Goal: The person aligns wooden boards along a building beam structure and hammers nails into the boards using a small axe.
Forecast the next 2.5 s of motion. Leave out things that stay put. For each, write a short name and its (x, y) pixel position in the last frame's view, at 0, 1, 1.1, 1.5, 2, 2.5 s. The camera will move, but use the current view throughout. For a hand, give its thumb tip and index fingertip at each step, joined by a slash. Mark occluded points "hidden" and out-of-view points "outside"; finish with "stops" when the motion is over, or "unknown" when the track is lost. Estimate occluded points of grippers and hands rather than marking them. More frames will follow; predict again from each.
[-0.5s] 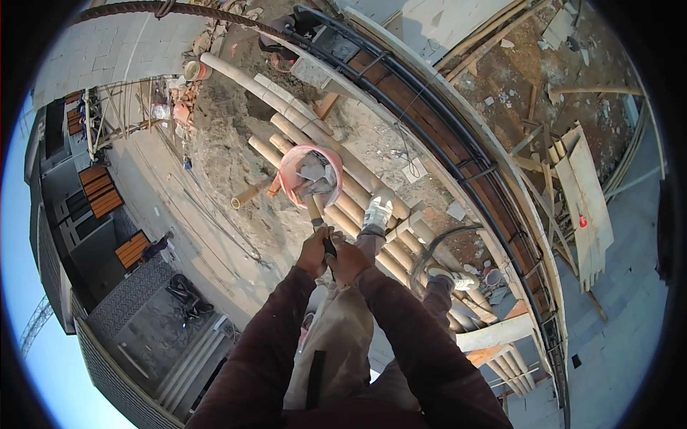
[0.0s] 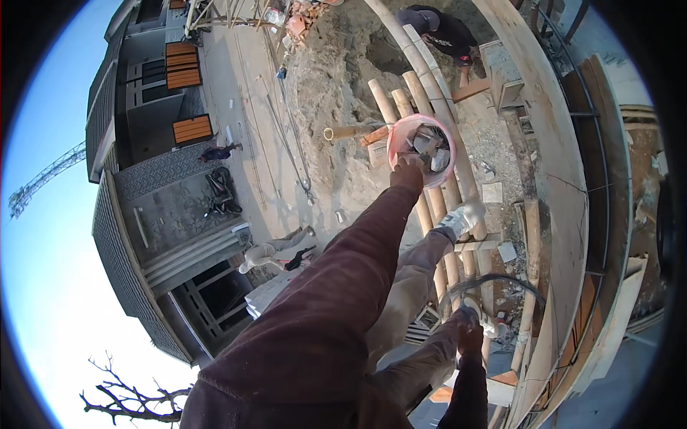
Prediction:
small axe with wooden handle: (411, 153) (464, 223) (464, 223) hidden hidden hidden
left hand: (414, 177)/(408, 167) (462, 259)/(466, 244) (465, 256)/(468, 240) (471, 233)/(472, 216) (468, 233)/(468, 220) (466, 236)/(464, 224)
right hand: (457, 323)/(469, 316) (455, 294)/(452, 290) (456, 286)/(454, 282) (468, 259)/(469, 258) (467, 255)/(466, 253) (454, 225)/(455, 223)

